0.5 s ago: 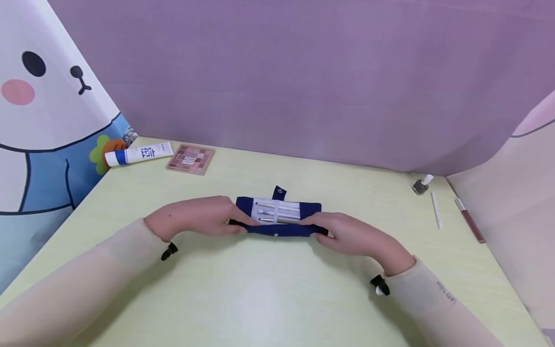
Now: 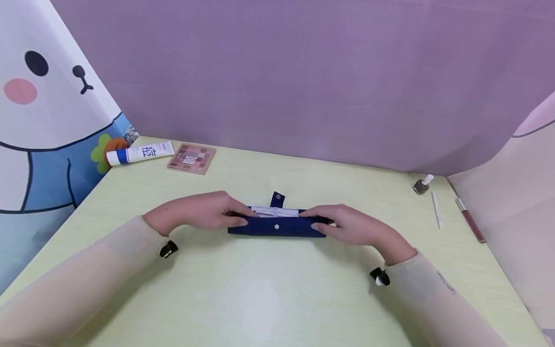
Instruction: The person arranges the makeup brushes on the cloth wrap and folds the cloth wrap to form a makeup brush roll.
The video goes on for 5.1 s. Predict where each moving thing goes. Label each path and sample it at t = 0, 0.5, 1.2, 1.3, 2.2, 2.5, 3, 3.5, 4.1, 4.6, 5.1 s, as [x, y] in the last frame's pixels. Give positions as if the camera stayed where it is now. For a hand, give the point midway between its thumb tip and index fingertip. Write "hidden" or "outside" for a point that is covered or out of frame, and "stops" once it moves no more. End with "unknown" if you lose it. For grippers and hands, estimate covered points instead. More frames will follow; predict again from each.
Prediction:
left hand: [250, 222] [251, 207] [253, 207] [252, 207] [266, 221] [266, 219] [269, 207] [269, 209] [269, 216] stops
right hand: [305, 223] [305, 212] [306, 214] [306, 215] [290, 205] [282, 200] [280, 204] [281, 210] [281, 215] [280, 221] [282, 222]

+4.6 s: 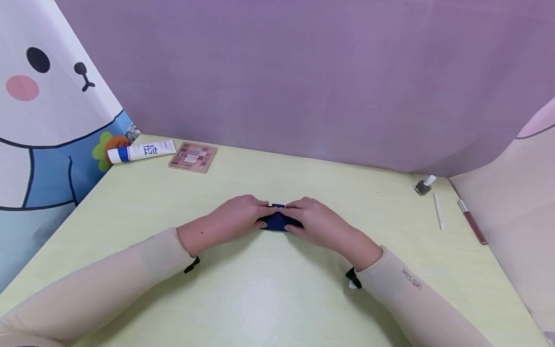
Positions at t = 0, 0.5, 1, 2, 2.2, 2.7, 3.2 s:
left hand: [269, 219] [269, 219] [269, 221] [259, 219] stops
right hand: [282, 221] [283, 221] [282, 222] [292, 222] stops

